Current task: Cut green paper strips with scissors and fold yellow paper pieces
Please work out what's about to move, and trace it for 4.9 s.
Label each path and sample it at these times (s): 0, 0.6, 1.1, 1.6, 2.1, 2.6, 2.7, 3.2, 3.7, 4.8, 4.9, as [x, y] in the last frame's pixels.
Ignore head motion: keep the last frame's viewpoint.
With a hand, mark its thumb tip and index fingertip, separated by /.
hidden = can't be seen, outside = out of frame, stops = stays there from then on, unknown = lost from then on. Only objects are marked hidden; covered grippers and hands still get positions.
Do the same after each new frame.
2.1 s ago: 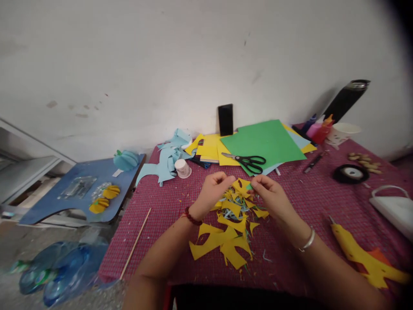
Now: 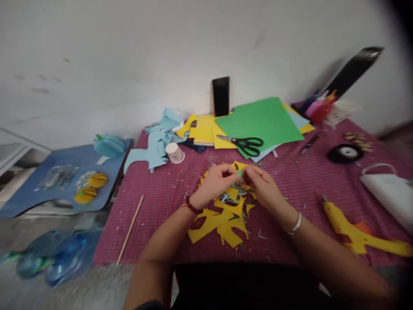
small green paper piece: [240, 174] [236, 177] [237, 176] [236, 179] [237, 179] [234, 180] [233, 179] [235, 180] [234, 176] [201, 161] [199, 160]
left hand: [238, 176]/[234, 181] [233, 172]/[231, 184] [237, 177]/[232, 182] [237, 177]/[232, 181] [236, 173]/[231, 182] [237, 174]/[231, 183] [235, 171]/[230, 183] [237, 175]/[232, 181] [226, 163]/[231, 177] [203, 161]/[198, 160] [201, 161]/[197, 160]
right hand: [244, 170]/[241, 178] [237, 177]/[240, 183] [237, 178]/[241, 181] [236, 179]/[240, 182] [235, 181]/[239, 183] [235, 181]/[239, 184] [234, 181]/[238, 184] [235, 180]/[238, 182] [235, 179]/[240, 181] [247, 155]/[243, 147] [248, 150]/[243, 141]

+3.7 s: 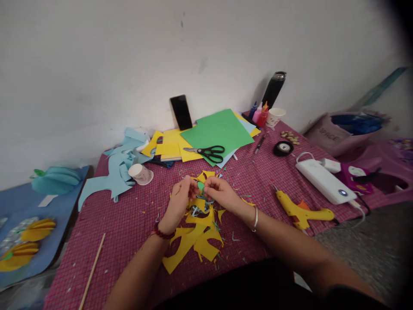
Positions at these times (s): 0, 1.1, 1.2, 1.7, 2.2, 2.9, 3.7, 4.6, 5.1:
small green paper piece: [201, 187] [170, 177] [168, 176] [169, 177] [169, 175] [170, 176] [159, 167] hidden hidden
black-handled scissors: [207, 152] [207, 152] [202, 152] [200, 149] [183, 151] stops
green paper sheets: [217, 135] [217, 135] [217, 135] [217, 135] [211, 137] [214, 138] [227, 128] [226, 130] [235, 154]
left hand: [190, 176]/[199, 189] [172, 177]/[168, 177] [170, 177]/[166, 177] [170, 176]/[166, 177] [170, 177]/[167, 176] [171, 177]/[167, 176] [164, 167]/[162, 166] [193, 146]/[188, 145] [207, 149]/[202, 150]
right hand: [202, 190]/[207, 190] [211, 163]/[206, 157] [212, 158]/[207, 151] [205, 154]/[202, 146] [213, 138]/[215, 133] [237, 122]/[238, 122] [257, 131]/[255, 129] [254, 149]/[244, 137] [250, 152]/[243, 140]

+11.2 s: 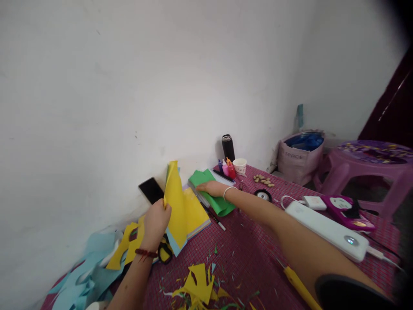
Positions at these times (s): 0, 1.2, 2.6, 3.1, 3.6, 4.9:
green paper sheets: [212, 192] [214, 192] [214, 189] [225, 207] stops
yellow and light blue paper sheets: [174, 207] [158, 213] [161, 203] [185, 217] [189, 219] [189, 219]
left hand: [166, 205]/[167, 209] [147, 220]/[148, 220] [155, 211]/[158, 209] [170, 195]/[173, 200] outside outside
right hand: [203, 191]/[197, 191] [186, 198]/[188, 193] [197, 191]/[196, 188] unknown

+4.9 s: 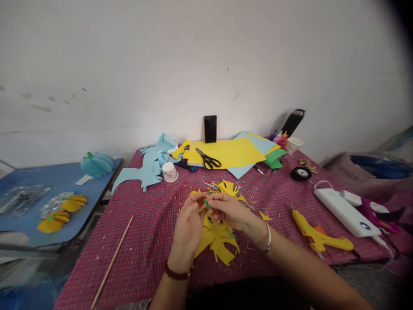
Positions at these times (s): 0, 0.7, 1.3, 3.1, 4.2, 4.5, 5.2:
small green paper piece: [207, 204] [211, 203] [172, 199] hidden hidden hidden hidden
wooden stick: [112, 261] [112, 261] [112, 261] [144, 252] [142, 249] [141, 248] [237, 231]
pile of yellow paper scraps: [219, 230] [219, 230] [219, 230] [217, 215] [218, 208] [218, 207] [225, 199]
left hand: [199, 202]/[201, 196] [207, 198]/[209, 200] [171, 197]/[168, 201] [152, 239]/[147, 242] unknown
right hand: [205, 203]/[209, 208] [209, 206]/[216, 212] [223, 204]/[226, 211] [229, 278]/[214, 277] [251, 232]/[249, 237] [238, 220]/[236, 225] [248, 227]/[232, 209]

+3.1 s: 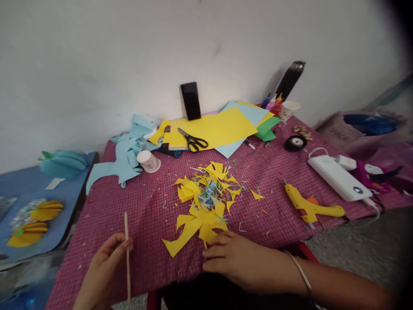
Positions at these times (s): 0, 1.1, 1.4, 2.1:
wooden stick: [128, 256] [127, 251] [127, 250] [228, 221]
pile of yellow paper scraps: [205, 202] [206, 195] [206, 194] [211, 187]
right hand: [220, 268]/[204, 270] [242, 215]/[241, 219] [228, 206]/[225, 211] [237, 215]/[218, 198]

